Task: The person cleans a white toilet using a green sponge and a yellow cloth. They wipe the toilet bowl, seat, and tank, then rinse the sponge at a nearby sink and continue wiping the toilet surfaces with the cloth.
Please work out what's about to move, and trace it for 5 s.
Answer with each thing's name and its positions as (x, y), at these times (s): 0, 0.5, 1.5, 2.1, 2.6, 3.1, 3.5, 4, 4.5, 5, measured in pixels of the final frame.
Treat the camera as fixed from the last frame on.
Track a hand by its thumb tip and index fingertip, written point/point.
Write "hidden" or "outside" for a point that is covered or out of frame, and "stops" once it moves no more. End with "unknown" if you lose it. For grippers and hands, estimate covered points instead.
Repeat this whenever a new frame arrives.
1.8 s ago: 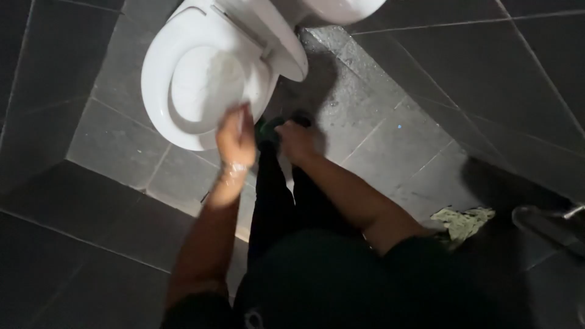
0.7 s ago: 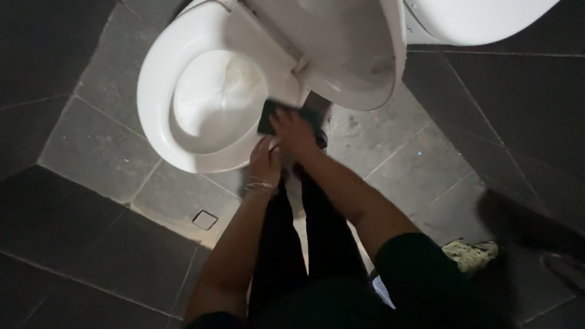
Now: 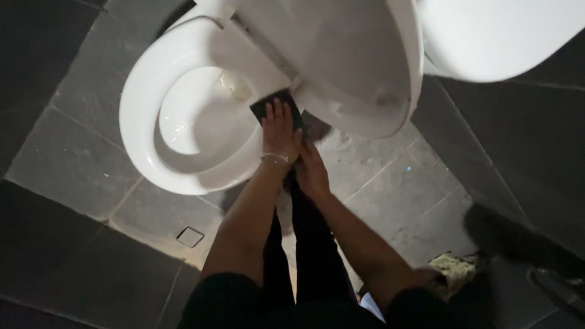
green scouring sponge: (276, 108) (210, 35) (154, 66) (171, 168) (225, 174) (248, 168) (259, 132) (296, 89) outside outside
left hand: (299, 129)/(284, 104) (239, 28)/(200, 15) (189, 63)/(145, 43) (182, 163)/(143, 172) (226, 165)/(206, 194) (260, 150)/(234, 169) (289, 140)/(264, 123) (294, 93)/(282, 81) outside outside
right hand: (297, 162)/(299, 143) (317, 192)/(320, 174) (313, 188)/(315, 169) (303, 199)/(300, 178) (315, 208)/(314, 187) (336, 212)/(340, 192) (347, 213)/(351, 194) (369, 211)/(374, 190) (502, 64)/(512, 20) (410, 21)/outside

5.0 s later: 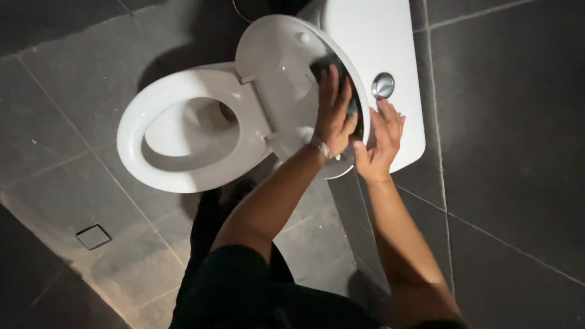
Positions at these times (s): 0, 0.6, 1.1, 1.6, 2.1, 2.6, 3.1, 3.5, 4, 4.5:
green scouring sponge: (336, 87) (321, 116) (271, 63) (282, 115) (253, 66) (255, 74) (279, 121) (287, 132) (287, 144) (314, 147)
white toilet lid: (300, 94) (303, 94) (309, 94) (307, 92) (307, 92) (308, 93) (308, 89) (309, 89) (309, 91) (313, 101)
left hand: (354, 110)/(346, 79) (337, 129)/(319, 104) (279, 63)/(264, 51) (282, 104)/(272, 93) (250, 59)/(251, 62) (249, 62)/(250, 65) (282, 111)/(271, 103) (288, 127)/(283, 114) (289, 154)/(289, 143) (317, 144)/(312, 131)

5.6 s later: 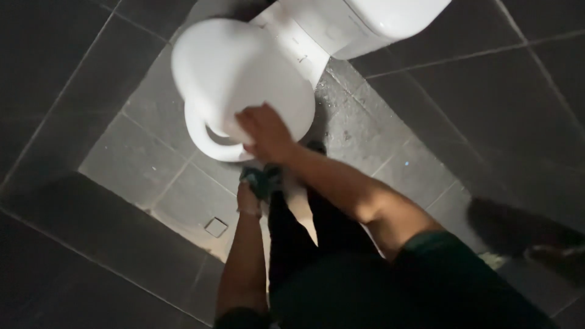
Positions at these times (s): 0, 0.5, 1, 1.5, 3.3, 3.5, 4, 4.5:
green scouring sponge: (261, 180) (250, 210) (235, 200) (307, 109) (578, 263) (583, 300) outside outside
white toilet lid: (243, 80) (240, 100) (239, 106) stops
left hand: (244, 179)/(251, 174) (239, 203)/(247, 198) (224, 195)/(231, 191) (302, 116)/(300, 104) outside outside outside outside
right hand: (247, 147)/(238, 115) (218, 182)/(211, 157) (226, 164)/(229, 150) (337, 175)/(344, 163) unknown

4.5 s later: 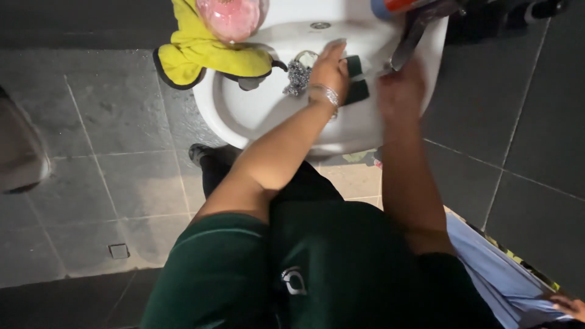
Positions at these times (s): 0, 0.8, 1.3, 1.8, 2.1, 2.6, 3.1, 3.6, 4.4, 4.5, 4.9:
green scouring sponge: (352, 80) (315, 79) (322, 73) (316, 88) (316, 88) (316, 88) (316, 88) hidden hidden hidden hidden
yellow and grey cloth: (203, 53) (203, 53) (203, 53) (203, 53) (200, 43) (173, 88) outside outside outside outside outside
pink spray bottle: (230, 16) (230, 16) (230, 16) (230, 16) (230, 16) outside (10, 211) outside outside outside outside
chrome faucet handle: (441, 9) (441, 9) (437, 7) (424, 15) (424, 15) (424, 15) hidden hidden hidden hidden hidden
left hand: (341, 59)/(344, 45) (368, 85)/(370, 76) (365, 88)/(360, 84) (295, 112)/(289, 96) (214, 69)/(207, 36) (117, 104)/(132, 109) outside outside outside outside outside
right hand: (410, 52)/(405, 47) (439, 54)/(445, 46) (434, 32)/(453, 6) (318, 77)/(337, 33) (242, 31)/outside (206, 2)/outside outside outside outside outside outside

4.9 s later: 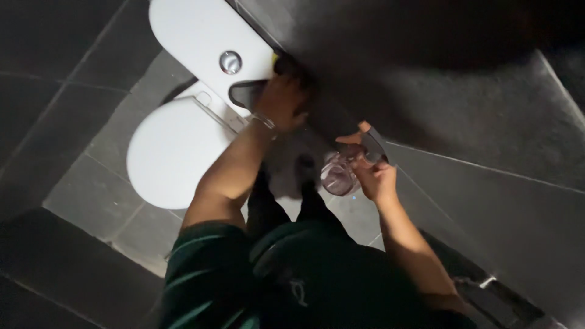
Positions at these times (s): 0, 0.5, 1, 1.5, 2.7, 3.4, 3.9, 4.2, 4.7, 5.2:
yellow and grey cloth: (272, 87) (188, 11) (191, 73) (198, 69) (272, 89) (256, 83) (254, 88) (238, 100) (266, 126) (307, 136)
pink spray bottle: (347, 166) (303, 144) (295, 130) (291, 123) (327, 125) (342, 136) (322, 124) (287, 74) (276, 75) (276, 75)
left hand: (305, 104)/(305, 87) (223, 23)/outside (196, 56)/(170, 50) (206, 62)/(181, 44) (310, 101)/(302, 77) (300, 95)/(274, 65) (290, 112)/(274, 85) (252, 104)/(223, 88) (275, 124)/(247, 119) (290, 163)/(291, 142)
right hand: (354, 162)/(357, 155) (305, 144)/(305, 121) (291, 127)/(295, 93) (287, 120)/(288, 83) (328, 132)/(326, 99) (338, 144)/(336, 121) (320, 130)/(320, 108) (281, 87)/(291, 66) (288, 113)/(306, 93) (325, 135)/(328, 128)

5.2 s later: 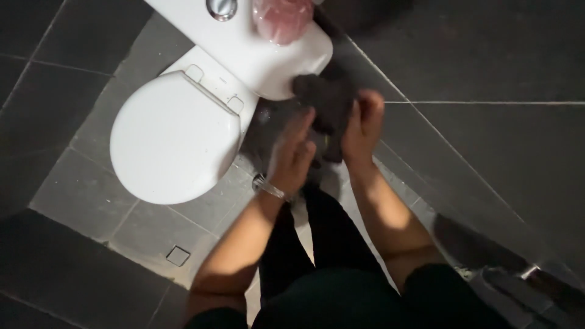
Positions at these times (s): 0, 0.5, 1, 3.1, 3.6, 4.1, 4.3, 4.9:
yellow and grey cloth: (324, 110) (311, 63) (313, 86) (303, 76) (309, 69) (300, 83) (289, 78) (279, 103)
left hand: (310, 141)/(309, 115) (315, 98)/(315, 80) unknown
right hand: (351, 106)/(354, 96) (318, 88)/(331, 55) (311, 77)/(327, 68) (308, 69)/(300, 61) (314, 66)/(310, 56) (295, 74)/(295, 65) (286, 78)/(283, 72) (301, 109)/(290, 100)

